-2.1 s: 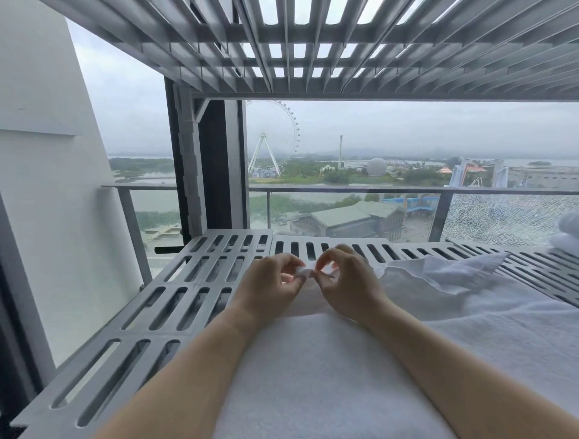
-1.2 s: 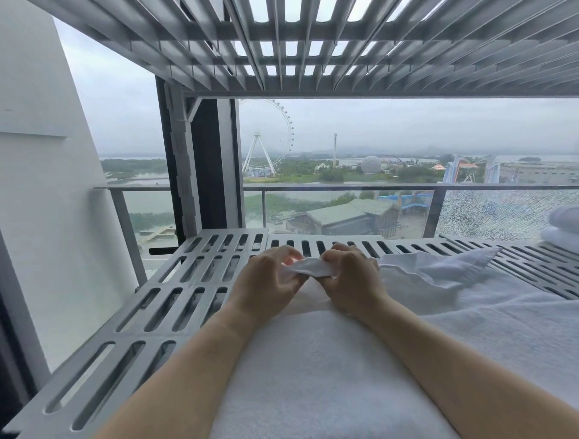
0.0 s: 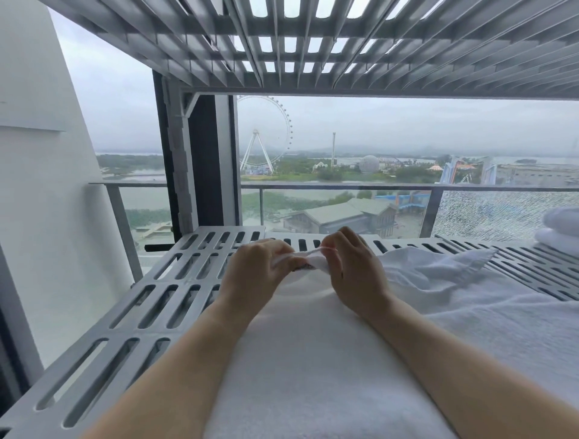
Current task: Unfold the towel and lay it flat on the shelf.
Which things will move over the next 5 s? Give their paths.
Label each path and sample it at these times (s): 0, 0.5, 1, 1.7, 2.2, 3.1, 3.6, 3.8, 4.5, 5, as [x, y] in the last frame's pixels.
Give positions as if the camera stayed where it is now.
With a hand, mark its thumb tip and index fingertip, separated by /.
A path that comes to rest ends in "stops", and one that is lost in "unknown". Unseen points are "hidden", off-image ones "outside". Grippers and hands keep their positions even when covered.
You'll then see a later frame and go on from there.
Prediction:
white towel: [362, 348] [362, 348] [363, 348] [391, 355] [407, 352] [411, 361] [414, 364] [413, 358] [432, 357] [445, 353]
left hand: [312, 258]/[296, 255] [297, 254]/[286, 255] [304, 271]/[304, 263] [322, 270]/[315, 268] [377, 285]/[374, 275] [372, 298]/[379, 287] [395, 288]/[382, 280] [392, 282]/[381, 278] [418, 289]/[425, 286] [457, 295]/[462, 268]
right hand: [328, 247]/[327, 251] [309, 264]/[311, 261] [323, 274]/[326, 264] [372, 279]/[378, 261] [385, 295]/[382, 270] [409, 294]/[410, 295] [425, 285]/[416, 280] [460, 294]/[432, 273] [493, 285]/[471, 264] [494, 261]/[484, 248]

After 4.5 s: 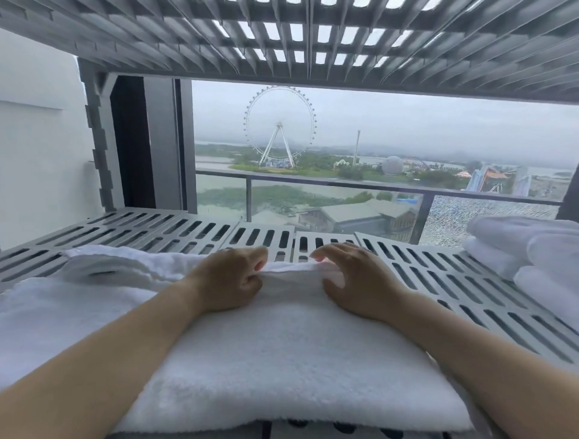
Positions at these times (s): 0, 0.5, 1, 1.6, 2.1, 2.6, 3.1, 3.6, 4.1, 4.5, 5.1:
white towel: [235, 339] [247, 337] [261, 328] [267, 331] [268, 328] [271, 331] [264, 334] [245, 332] [229, 322] [237, 316] [226, 322]
left hand: [253, 275]/[251, 272] [294, 286]/[304, 259] [339, 290]/[320, 257] [335, 266]/[317, 264] [323, 258]/[311, 256] [331, 246]/[319, 250] [339, 244]/[338, 239] [309, 257]/[294, 236] [217, 253]/[196, 245] [181, 242]/[183, 231] [165, 250]/[172, 241]
right hand: [324, 278]/[312, 256] [330, 254]/[321, 241] [341, 262]/[339, 259] [341, 286]/[344, 264] [355, 256]/[357, 248] [343, 233]/[341, 226] [333, 240]/[327, 236] [308, 241]/[310, 231] [314, 238]/[303, 231] [308, 219]/[321, 221] [304, 242]/[319, 248]

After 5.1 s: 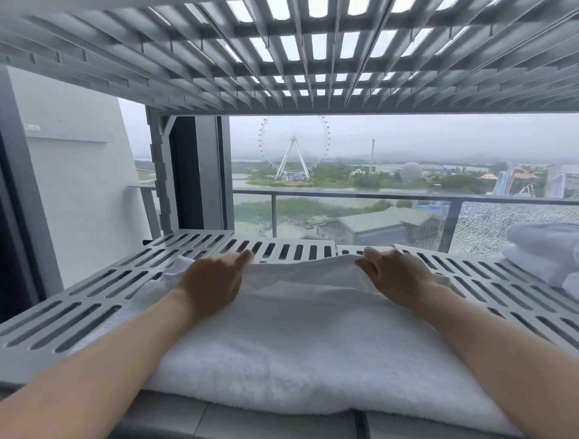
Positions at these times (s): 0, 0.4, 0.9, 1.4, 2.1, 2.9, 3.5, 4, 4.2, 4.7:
white towel: [294, 330] [309, 324] [299, 324] [306, 342] hidden hidden hidden outside [280, 371] [294, 356]
left hand: [238, 267]/[244, 260] [212, 263]/[231, 252] [235, 258]/[236, 256] [233, 281]/[221, 272] unknown
right hand: [357, 256]/[370, 261] [359, 239]/[374, 241] [352, 252]/[363, 256] [362, 256]/[372, 266] unknown

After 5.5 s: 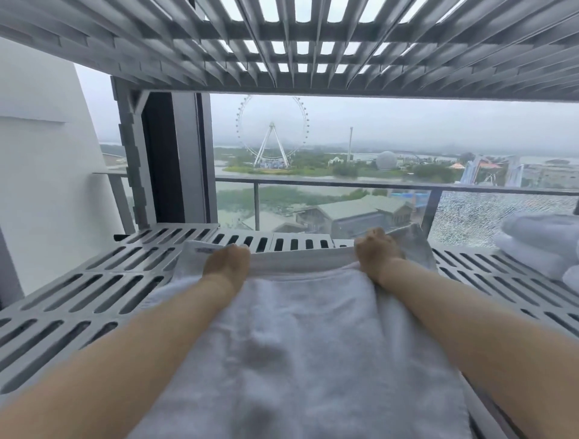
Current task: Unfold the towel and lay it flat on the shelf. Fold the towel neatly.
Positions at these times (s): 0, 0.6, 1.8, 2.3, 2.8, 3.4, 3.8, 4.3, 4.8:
white towel: [303, 348] [308, 337] [303, 378] [323, 409] [343, 405] [390, 429] [414, 426] [334, 375] [344, 373]
left hand: [228, 258]/[238, 258] [268, 264]/[250, 234] [426, 340]/[413, 323] [510, 422]/[437, 395] [469, 407]/[446, 405] [510, 411]/[491, 384] [500, 346]/[476, 350] [456, 342]/[402, 304] [397, 306]/[367, 286]
right hand: [369, 244]/[362, 239] [361, 248]/[353, 243] [427, 318]/[415, 314] [463, 389]/[428, 381] [471, 377]/[438, 379] [483, 351]/[468, 362] [482, 297]/[466, 322] [388, 301]/[365, 286] [375, 279]/[359, 271]

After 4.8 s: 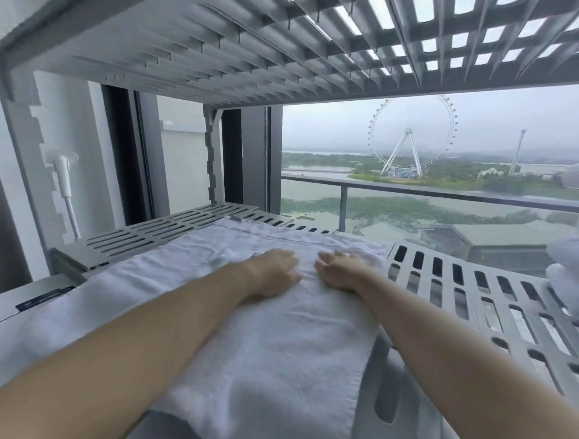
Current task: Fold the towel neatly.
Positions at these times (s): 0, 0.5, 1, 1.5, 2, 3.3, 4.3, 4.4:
white towel: [249, 308] [255, 309] [256, 304] [258, 282] [248, 280] [199, 279] [178, 263] [177, 260]
left hand: [303, 274]/[300, 259] [321, 298]/[321, 269] [260, 262]/[268, 255] [243, 251]/[257, 241] [238, 263]/[258, 254] [165, 322]/[184, 292] [125, 298]/[141, 295] [132, 292]/[142, 287]
right hand: [318, 258]/[321, 253] [331, 259]/[342, 250] [288, 245]/[296, 246] [264, 250]/[280, 239] [271, 260]/[286, 252] [221, 335]/[241, 308] [240, 318]/[246, 318] [244, 302]/[252, 302]

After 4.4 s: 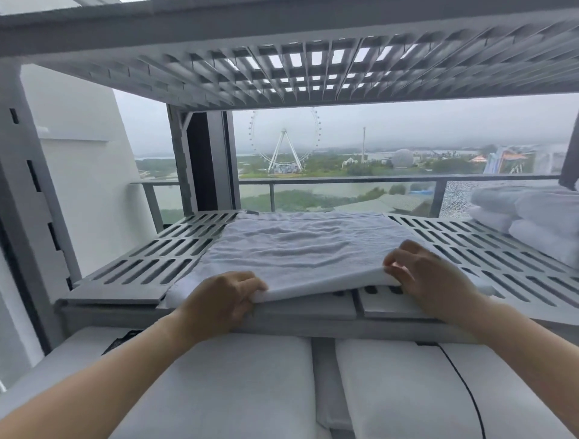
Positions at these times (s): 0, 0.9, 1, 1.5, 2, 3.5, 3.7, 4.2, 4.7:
white towel: [312, 252] [313, 239] [313, 238] [317, 240] [317, 257] [323, 270] [321, 268] [320, 261] [315, 258]
left hand: [245, 302]/[262, 292] [264, 223]/[263, 233] [273, 225]/[266, 235] [286, 243]/[272, 249] [285, 259]/[267, 268] [294, 232]/[288, 224] [307, 234]/[306, 225] [303, 231]/[302, 239] [288, 253]/[274, 261]
right hand: [385, 267]/[384, 267] [353, 215]/[363, 219] [351, 216]/[358, 220] [348, 236]/[358, 238] [356, 248]/[370, 258] [347, 224]/[348, 217] [325, 231]/[318, 227] [322, 232]/[322, 236] [340, 248]/[357, 252]

